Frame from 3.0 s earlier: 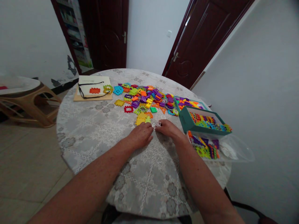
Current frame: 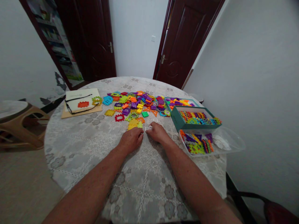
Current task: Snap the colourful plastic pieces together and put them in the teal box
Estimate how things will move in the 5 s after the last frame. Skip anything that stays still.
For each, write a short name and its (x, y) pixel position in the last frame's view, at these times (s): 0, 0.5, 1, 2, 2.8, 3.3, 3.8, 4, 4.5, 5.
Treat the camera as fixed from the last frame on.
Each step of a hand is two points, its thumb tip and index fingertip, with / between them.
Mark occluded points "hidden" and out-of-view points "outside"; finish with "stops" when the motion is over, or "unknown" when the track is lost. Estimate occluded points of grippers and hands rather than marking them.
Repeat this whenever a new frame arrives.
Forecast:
bunch of small white frame pieces: (148, 128) (148, 128) (213, 123) hidden hidden hidden hidden hidden hidden hidden
small white square frame: (155, 120) (155, 120) (155, 120) (155, 120) (155, 118) (155, 117) (138, 115) hidden hidden hidden
left hand: (142, 135)/(143, 134) (143, 134)/(143, 133) (143, 134)/(142, 133) (144, 135)/(143, 135) (151, 125)/(155, 122) (155, 122)/(155, 120) (141, 115)/(139, 117) (141, 123)/(141, 125) (133, 124)/(132, 127) (138, 129)/(142, 126)
right hand: (147, 131)/(149, 127) (148, 131)/(147, 127) (208, 123)/(206, 121) (239, 130)/(241, 125) (145, 144)/(145, 138) (146, 143)/(146, 139) (151, 137)/(148, 135) (150, 138)/(145, 132) (149, 140)/(146, 135) (150, 140)/(146, 137)

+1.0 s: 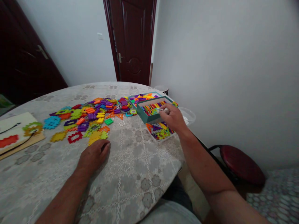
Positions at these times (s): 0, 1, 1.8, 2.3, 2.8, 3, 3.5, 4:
small white square frame: (122, 123) (122, 123) (122, 122) (122, 121) (94, 129) hidden hidden hidden
left hand: (109, 145)/(109, 144) (109, 146)/(111, 145) (115, 133)/(120, 127) (122, 126)/(122, 124) (97, 127)/(97, 130) (102, 135)/(104, 136) (95, 140)/(95, 143) (102, 142)/(107, 136)
right hand: (161, 112)/(160, 110) (188, 108)/(189, 103) (114, 154)/(113, 148) (115, 153)/(114, 148) (120, 144)/(116, 143) (118, 146)/(112, 141) (118, 147)/(113, 145) (119, 148)/(113, 147)

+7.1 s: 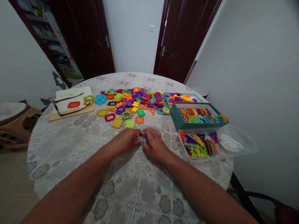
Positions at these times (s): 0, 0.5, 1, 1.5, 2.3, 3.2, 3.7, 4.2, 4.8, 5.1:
small white square frame: (141, 139) (142, 137) (170, 127) hidden hidden hidden hidden hidden hidden hidden
yellow toothed square piece: (117, 124) (117, 124) (117, 124) (117, 124) (125, 143) (150, 124) (152, 123) (149, 128) (145, 136) (148, 136)
dark yellow toothed square piece: (102, 113) (102, 113) (102, 113) (102, 113) (104, 114) (138, 136) (139, 136) (139, 137) (139, 137) (145, 137)
red toothed square frame: (110, 117) (110, 117) (110, 117) hidden hidden (135, 126) (137, 127) stops
left hand: (139, 141)/(143, 138) (141, 142)/(149, 133) (146, 133)/(146, 125) (120, 110)/(123, 108) (120, 119)/(118, 117) (133, 128)/(135, 128) (139, 141)/(138, 134) (137, 142)/(139, 130) (136, 141)/(139, 128) (138, 136)/(138, 126)
right hand: (146, 143)/(142, 137) (144, 141)/(141, 141) (167, 126)/(164, 127) (250, 129)/(247, 124) (126, 149)/(123, 141) (150, 128)/(149, 118) (153, 128)/(153, 118) (144, 141)/(137, 131) (145, 139)/(142, 126) (149, 139)/(145, 131)

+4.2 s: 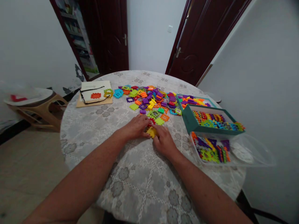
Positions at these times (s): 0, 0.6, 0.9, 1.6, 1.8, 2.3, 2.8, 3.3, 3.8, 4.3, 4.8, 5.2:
yellow toothed square piece: (161, 125) (158, 132) (160, 132) (163, 126) (164, 128) (160, 130) (159, 131) (159, 131) (158, 133) (157, 133) (156, 133) (167, 125)
dark yellow toothed square piece: (151, 132) (153, 132) (158, 133) (162, 127) (163, 128) (159, 131) (158, 131) (158, 131) (157, 133) (156, 134) (155, 134) (167, 126)
red toothed square frame: (151, 123) (151, 124) (151, 125) (158, 126) (160, 127) (158, 128) (157, 128) (154, 129) (155, 130) (157, 131) (156, 131) (170, 123)
yellow toothed piece: hidden hidden hidden hidden hidden (138, 126) (149, 124) (154, 127) (156, 128) (157, 129) (156, 129) (172, 121)
orange triangle piece: hidden hidden hidden hidden hidden (140, 117) (140, 117) (140, 117) (140, 117) (141, 117) (140, 119) (154, 125)
left hand: (149, 136)/(152, 126) (148, 135)/(152, 124) (150, 132)/(151, 122) (158, 132)/(159, 122) (152, 134)/(154, 120) (137, 132)/(140, 125) (148, 127)/(150, 125) (149, 131)/(151, 130) (151, 135)/(157, 132) (140, 119)/(145, 114) (141, 122)/(141, 119) (151, 128)/(150, 126)
right hand: (156, 136)/(151, 126) (158, 135)/(155, 123) (161, 135)/(158, 128) (161, 128)/(162, 122) (162, 127)/(162, 121) (159, 132)/(159, 125) (158, 134)/(157, 125) (161, 134)/(157, 125) (160, 136)/(157, 125) (159, 136)/(157, 130) (159, 136)/(156, 131) (170, 130)/(169, 119)

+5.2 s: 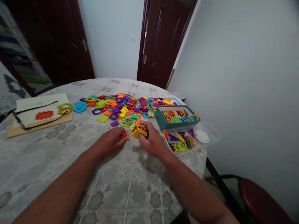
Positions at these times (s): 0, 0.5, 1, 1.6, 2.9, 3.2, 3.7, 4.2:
yellow toothed square piece: (139, 132) (171, 113) (170, 119) hidden hidden hidden hidden hidden
dark yellow toothed square piece: (138, 133) (171, 113) (169, 120) hidden hidden hidden hidden hidden
orange triangle piece: (126, 135) (124, 136) (125, 136) (140, 150) hidden hidden hidden hidden
purple ridged block: (115, 124) (115, 124) (115, 124) (115, 124) (116, 124) (119, 127) (114, 126) (140, 105)
left hand: (125, 139)/(124, 137) (123, 141)/(125, 138) (124, 140)/(125, 139) (137, 151)/(134, 150) (115, 133)/(118, 124) (117, 135)/(119, 132) (110, 128)/(113, 129) (111, 129)/(113, 129)
right hand: (142, 136)/(139, 125) (173, 113)/(171, 107) (174, 119)/(175, 116) (146, 155)/(139, 147) (147, 148)/(143, 143) (129, 139)/(125, 132) (116, 131)/(116, 128) (142, 104)/(143, 106)

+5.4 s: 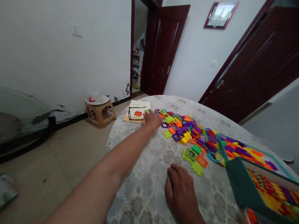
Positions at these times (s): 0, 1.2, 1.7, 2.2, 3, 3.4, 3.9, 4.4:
blue gear piece: hidden (158, 131) (176, 131) (176, 131) (173, 164) (172, 178) (178, 182) (184, 185)
olive green gear ring: (147, 113) hidden (160, 136) (160, 136) hidden hidden hidden hidden
lime green toothed square piece: (167, 134) (171, 148) (170, 145) (170, 145) hidden hidden hidden hidden
left hand: (161, 118)/(155, 112) (180, 139)/(176, 136) (176, 113)/(172, 108) (177, 120)/(175, 118) (188, 143)/(183, 140) (176, 151)/(173, 144) (186, 169)/(183, 157) (181, 167)/(181, 159)
right hand: (171, 180)/(167, 171) (172, 179)/(168, 170) (170, 179)/(167, 169) (171, 179)/(167, 169) (176, 174)/(176, 167) (194, 172)/(191, 163) (203, 182)/(195, 170) (205, 186)/(196, 178)

